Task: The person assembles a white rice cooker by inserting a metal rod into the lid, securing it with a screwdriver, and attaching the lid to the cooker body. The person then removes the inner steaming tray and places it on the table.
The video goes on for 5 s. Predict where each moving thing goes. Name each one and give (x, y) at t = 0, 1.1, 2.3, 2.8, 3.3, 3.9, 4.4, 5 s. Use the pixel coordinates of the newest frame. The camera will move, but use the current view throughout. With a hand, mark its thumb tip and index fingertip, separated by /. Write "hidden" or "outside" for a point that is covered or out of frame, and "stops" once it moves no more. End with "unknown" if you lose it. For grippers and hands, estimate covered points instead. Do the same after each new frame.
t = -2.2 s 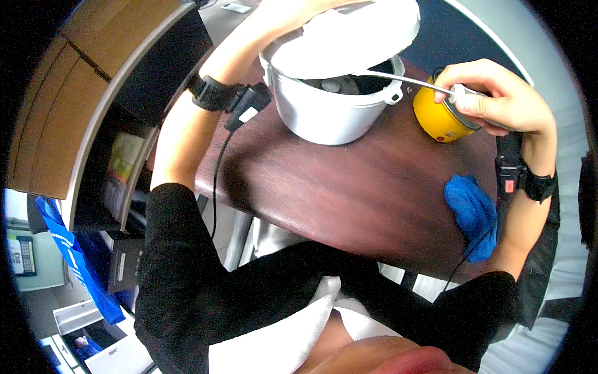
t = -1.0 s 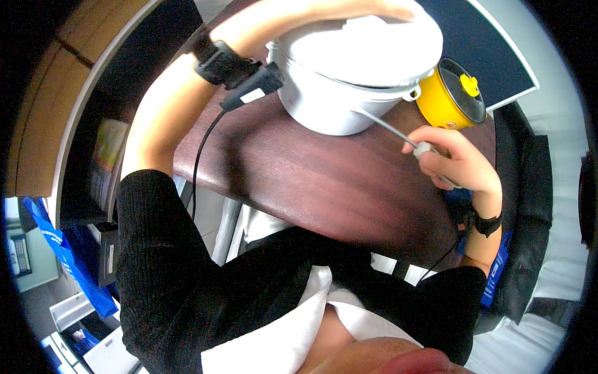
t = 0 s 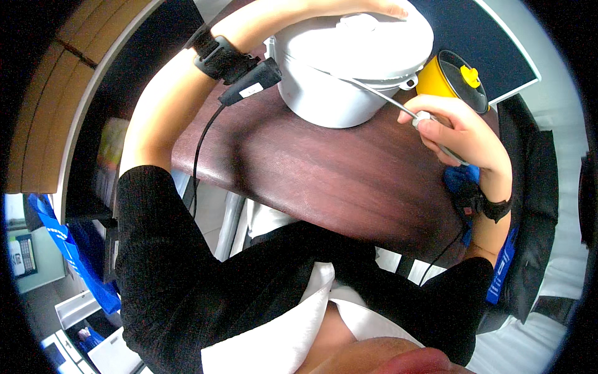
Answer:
white rice cooker with lid: (348, 60) (342, 61) (342, 63) (351, 60) (351, 58) (355, 69) (348, 63) (363, 63)
long screwdriver with gray-white handle: (415, 116) (419, 139) (377, 117) (421, 154) (427, 146) (384, 137) (374, 115) (391, 143)
left hand: (403, 12)/(366, 0) (403, 18)/outside (397, 20)/(361, 7) outside outside (406, 24)/(369, 10) (405, 20)/(366, 10) (416, 12)/(375, 6)
right hand: (415, 125)/(403, 123) (421, 148)/(411, 146) (372, 122)/(379, 139) (419, 161)/(413, 165) (423, 157)/(416, 155) (382, 139)/(375, 149) (376, 118)/(371, 134) (390, 149)/(388, 154)

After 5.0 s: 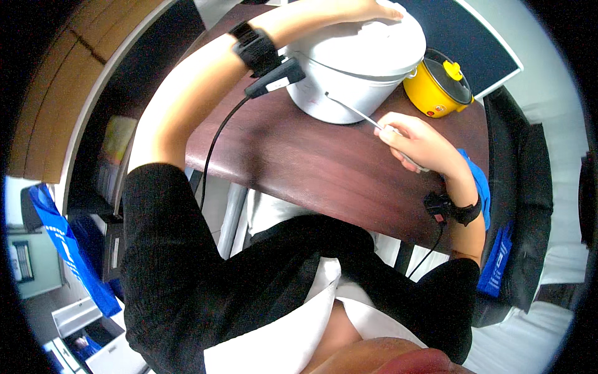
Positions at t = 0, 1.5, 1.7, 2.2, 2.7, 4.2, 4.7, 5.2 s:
white rice cooker with lid: (351, 60) (355, 54) (362, 55) (362, 55) (361, 55) (345, 70) stops
long screwdriver with gray-white handle: (380, 128) (430, 90) (435, 107) (440, 109) (443, 108) (440, 119) (448, 131) (434, 122)
left hand: (395, 13)/(361, 10) (372, 25)/(352, 11) (378, 16)/(347, 10) (376, 16)/(349, 9) (379, 24)/(350, 13) (359, 34)/(344, 24) (342, 37)/(337, 26) (341, 33)/(330, 21)
right hand: (379, 133)/(378, 139) (434, 93)/(421, 97) (437, 107)/(425, 113) (442, 108)/(429, 119) (444, 107)/(432, 118) (442, 132)/(441, 132) (450, 128)/(445, 145) (434, 119)/(430, 137)

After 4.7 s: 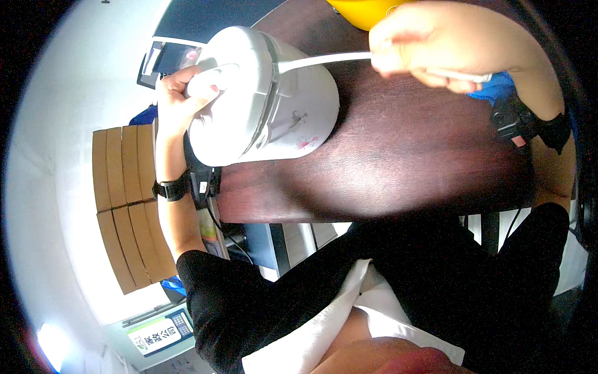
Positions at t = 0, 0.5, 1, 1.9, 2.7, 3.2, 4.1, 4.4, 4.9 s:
white rice cooker with lid: (262, 97) (260, 99) (259, 97) (256, 97) (253, 102) (241, 102) (218, 116) (217, 117) (221, 112)
long screwdriver with gray-white handle: (378, 57) (364, 57) (366, 55) (366, 59) (363, 68) (348, 75) (287, 67) (288, 68) (294, 55)
left hand: (212, 93)/(210, 80) (205, 96)/(200, 87) (207, 94)/(201, 86) (203, 94)/(199, 85) (265, 137)/(220, 101) (230, 139)/(194, 109) (213, 145)/(175, 120) (211, 147)/(173, 117) (212, 137)/(175, 104)
right hand: (370, 55)/(401, 78) (356, 56)/(383, 80) (360, 49)/(389, 79) (356, 50)/(375, 77) (353, 61)/(372, 84) (343, 72)/(355, 98) (276, 65)/(298, 91) (278, 60)/(298, 88) (283, 46)/(300, 76)

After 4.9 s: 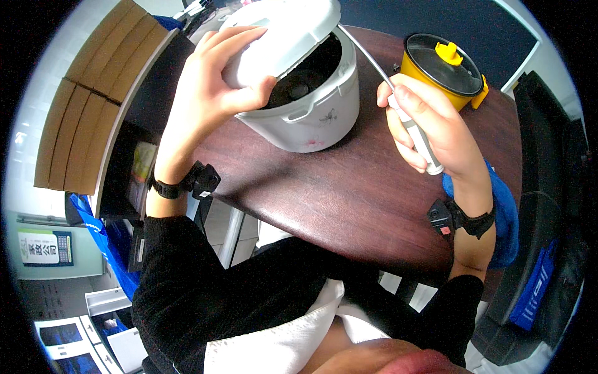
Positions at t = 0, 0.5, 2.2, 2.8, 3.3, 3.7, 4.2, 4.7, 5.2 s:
white rice cooker with lid: (293, 75) (292, 77) (306, 70) (308, 66) (312, 70) (305, 70) (307, 73) (306, 78) (306, 82)
long screwdriver with gray-white handle: (395, 95) (387, 97) (375, 96) (357, 106) (378, 91) (380, 76) (375, 104) (373, 119) (391, 111)
left hand: (271, 86)/(260, 32) (272, 87)/(257, 35) (271, 82)/(260, 33) (289, 89)/(275, 40) (304, 92)/(287, 41) (318, 84)/(296, 37) (321, 89)/(301, 40) (330, 98)/(313, 51) (356, 17)/(318, 35)
right hand: (397, 85)/(382, 108) (388, 85)/(376, 109) (381, 86)/(357, 101) (360, 94)/(339, 108) (370, 96)/(381, 102) (372, 92)/(391, 90) (362, 102)/(353, 120) (367, 90)/(358, 116) (376, 86)/(378, 111)

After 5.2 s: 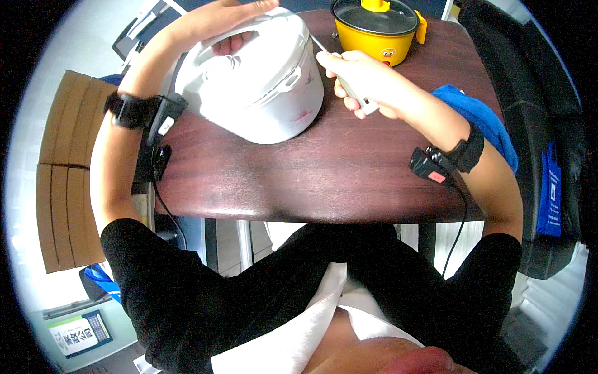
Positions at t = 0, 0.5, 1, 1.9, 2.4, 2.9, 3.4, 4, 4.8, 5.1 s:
white rice cooker with lid: (254, 79) (263, 78) (264, 70) (243, 82) (254, 83) (252, 84) (255, 85) (259, 87) (266, 88) (266, 89)
long screwdriver with gray-white handle: (338, 73) (350, 45) (350, 26) (362, 67) (361, 90) (358, 98) (362, 98) (360, 100) (371, 87) (373, 89)
left hand: (274, 5)/(249, 34) (288, 9)/(248, 41) outside/(250, 23) (198, 63)/(197, 71) (209, 89)/(203, 78) (209, 92)/(202, 80) (222, 94)/(211, 79) (247, 88)/(215, 75) (275, 73)/(253, 60) (279, 67)/(253, 60)
right hand: (315, 56)/(328, 78) (326, 39)/(353, 57) (335, 33)/(356, 50) (361, 80)/(376, 88) (369, 102)/(390, 111) (367, 110)/(385, 117) (371, 108)/(394, 111) (364, 112)/(383, 112) (377, 97)/(397, 108) (374, 101)/(401, 106)

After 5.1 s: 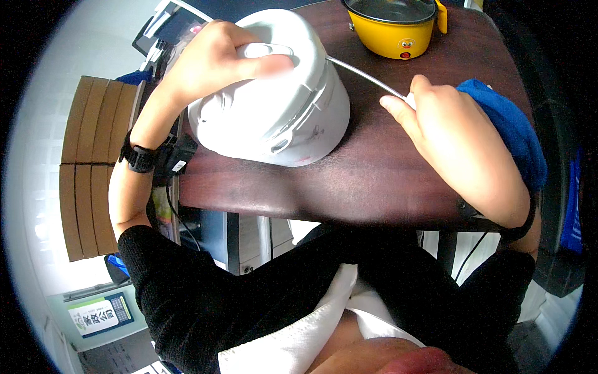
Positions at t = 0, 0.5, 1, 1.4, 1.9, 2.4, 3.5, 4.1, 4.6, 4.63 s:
white rice cooker with lid: (273, 92) (267, 97) (268, 98) (270, 95) (271, 93) (276, 89) (280, 95) (280, 103) (265, 120) (264, 122)
long screwdriver with gray-white handle: (389, 90) (403, 111) (377, 117) (371, 108) (359, 107) (368, 86) (352, 43) (355, 53) (362, 89) (363, 93)
left hand: (282, 70)/(259, 61) (286, 70)/(260, 65) (286, 67)/(263, 60) (283, 61)/(263, 52) (280, 61)/(263, 47) (281, 58)/(262, 49) (258, 78)/(242, 69) (247, 102)/(215, 88) (213, 167)/(188, 118) (210, 173)/(187, 120)
right hand: (389, 104)/(421, 109) (397, 106)/(385, 119) (370, 111)/(356, 125) (361, 99)/(350, 112) (346, 94)/(335, 108) (348, 82)/(350, 99) (346, 50)/(378, 75) (348, 40)/(342, 66) (355, 84)/(357, 105) (353, 87)/(356, 108)

